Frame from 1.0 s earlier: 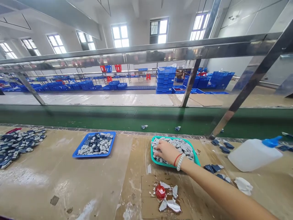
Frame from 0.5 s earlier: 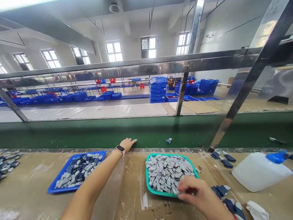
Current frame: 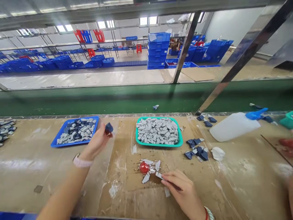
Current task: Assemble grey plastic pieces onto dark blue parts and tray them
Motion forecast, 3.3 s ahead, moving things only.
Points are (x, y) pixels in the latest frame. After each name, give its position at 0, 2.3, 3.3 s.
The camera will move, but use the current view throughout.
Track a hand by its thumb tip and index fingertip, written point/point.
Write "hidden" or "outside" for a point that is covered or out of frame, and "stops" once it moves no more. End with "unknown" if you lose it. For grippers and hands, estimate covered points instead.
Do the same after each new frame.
dark blue part with grey tip: (156, 107) (156, 107) (107, 120)
left hand: (105, 123)/(112, 127) (78, 149)/(77, 147) (113, 125)/(112, 120)
right hand: (165, 180)/(161, 179) (141, 133)/(140, 131) (170, 175)/(165, 166)

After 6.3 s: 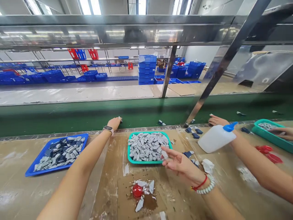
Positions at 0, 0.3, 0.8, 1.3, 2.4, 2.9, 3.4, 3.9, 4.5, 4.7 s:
dark blue part with grey tip: (120, 119) (112, 133) outside (138, 206) outside hidden hidden hidden hidden hidden
grey plastic piece: (164, 155) (170, 180) (151, 208) (153, 202) outside hidden hidden hidden hidden hidden
dark blue part with grey tip: (162, 123) (162, 123) (162, 123) (162, 123) (162, 123) (162, 123) (162, 123) (147, 157) outside outside
grey plastic piece: hidden hidden hidden hidden hidden hidden hidden (154, 169) (152, 205) (157, 206)
left hand: (128, 117)/(127, 114) (115, 133)/(112, 131) (96, 218)/(103, 214) (148, 216)/(146, 203) outside/(157, 216) unknown
right hand: (168, 163)/(161, 149) (169, 184)/(166, 179) (156, 213)/(152, 213) (160, 208)/(157, 202) outside (150, 159)/(145, 159) (132, 149)/(134, 148) (158, 170)/(155, 168) (157, 214)/(153, 213) (161, 212)/(158, 209)

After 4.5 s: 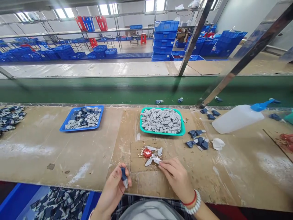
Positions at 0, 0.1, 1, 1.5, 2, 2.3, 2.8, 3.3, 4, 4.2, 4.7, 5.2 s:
dark blue part with grey tip: (124, 176) (123, 173) (146, 176) hidden hidden hidden hidden hidden hidden hidden hidden hidden
grey plastic piece: (157, 161) (162, 161) (149, 168) hidden hidden hidden hidden hidden hidden hidden hidden hidden
dark blue part with grey tip: (159, 101) (159, 101) (159, 101) (159, 101) (159, 101) (159, 101) (136, 107) (111, 114) (146, 166) (146, 167) hidden hidden
grey plastic piece: hidden hidden hidden hidden (159, 131) (167, 133) (162, 159) (166, 157) (153, 172) (153, 171) hidden hidden
left hand: (121, 168)/(125, 166) (127, 169)/(129, 166) (150, 168)/(155, 165) unknown
right hand: (161, 166)/(158, 166) (165, 165)/(163, 163) (157, 187)/(148, 184) (155, 130)/(152, 128) (159, 126)/(156, 124) (168, 130)/(166, 126) (167, 162)/(162, 162) (170, 159)/(166, 158) (163, 179)/(157, 177) (160, 180)/(152, 181) (163, 146)/(158, 146) (151, 125)/(150, 126)

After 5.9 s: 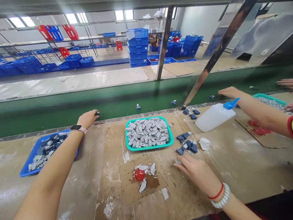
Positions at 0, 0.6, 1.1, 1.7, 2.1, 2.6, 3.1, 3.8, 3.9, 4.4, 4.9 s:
dark blue part with grey tip: (97, 114) outside outside (140, 201) (145, 199) hidden hidden hidden hidden hidden hidden
grey plastic piece: (178, 161) (168, 174) (154, 189) (161, 185) (151, 198) hidden hidden hidden hidden hidden hidden
dark blue part with grey tip: (138, 107) (138, 107) (138, 107) (138, 107) (138, 107) (138, 107) (138, 107) (93, 116) (90, 116) (80, 216) (145, 192)
grey plastic piece: hidden hidden hidden hidden hidden hidden hidden (161, 165) (160, 175) (157, 186) (153, 206)
left hand: (107, 114)/(105, 109) (82, 215)/(92, 203) (123, 219)/(129, 214) (146, 200)/(147, 190) (152, 194)/(157, 193) unknown
right hand: (175, 163)/(178, 164) (170, 177)/(164, 168) (159, 192)/(154, 191) (164, 191)/(158, 181) (161, 213)/(147, 214) (149, 139)/(147, 139) (137, 140)/(135, 141) (165, 169)/(164, 169) (163, 178)/(160, 177) (162, 190)/(158, 188) (162, 211)/(156, 213)

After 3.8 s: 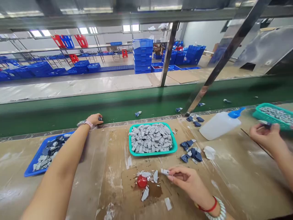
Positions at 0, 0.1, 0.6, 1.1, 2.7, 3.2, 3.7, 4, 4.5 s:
dark blue part with grey tip: (100, 119) (97, 118) (90, 210) (148, 199) hidden hidden hidden hidden hidden
grey plastic piece: (165, 172) (164, 182) (160, 194) (157, 213) hidden hidden hidden hidden hidden
dark blue part with grey tip: (138, 114) (138, 114) (138, 114) (138, 114) (138, 114) (138, 114) (94, 119) (84, 148) (127, 211)
grey plastic piece: hidden hidden hidden hidden hidden (136, 143) (174, 169) (173, 178) (163, 199)
left hand: (104, 119)/(102, 118) (102, 119)/(99, 118) (97, 196)/(98, 187) (158, 216)/(154, 197) unknown
right hand: (169, 177)/(168, 176) (167, 186)/(163, 184) (166, 199)/(162, 196) outside (140, 149)/(137, 150) (136, 148)/(134, 143) (175, 171)/(174, 170) (177, 183)/(172, 181) (167, 204)/(163, 199)

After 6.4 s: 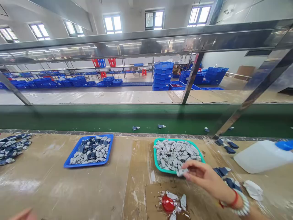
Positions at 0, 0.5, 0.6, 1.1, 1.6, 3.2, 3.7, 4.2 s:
dark blue part with grey tip: (136, 128) (138, 124) (139, 132) (144, 201) outside hidden hidden hidden
grey plastic piece: (182, 172) (205, 187) (213, 193) (193, 216) (199, 218) hidden hidden hidden
dark blue part with grey tip: (161, 126) (161, 126) (161, 126) (161, 126) (161, 126) (161, 126) (128, 124) hidden
grey plastic piece: hidden hidden hidden hidden hidden hidden (188, 183) (199, 212)
right hand: (182, 173)/(179, 169) (212, 192)/(208, 193) (215, 194)/(210, 193) outside outside/(196, 217) (166, 163)/(163, 168) (190, 186)/(184, 182) outside/(201, 213)

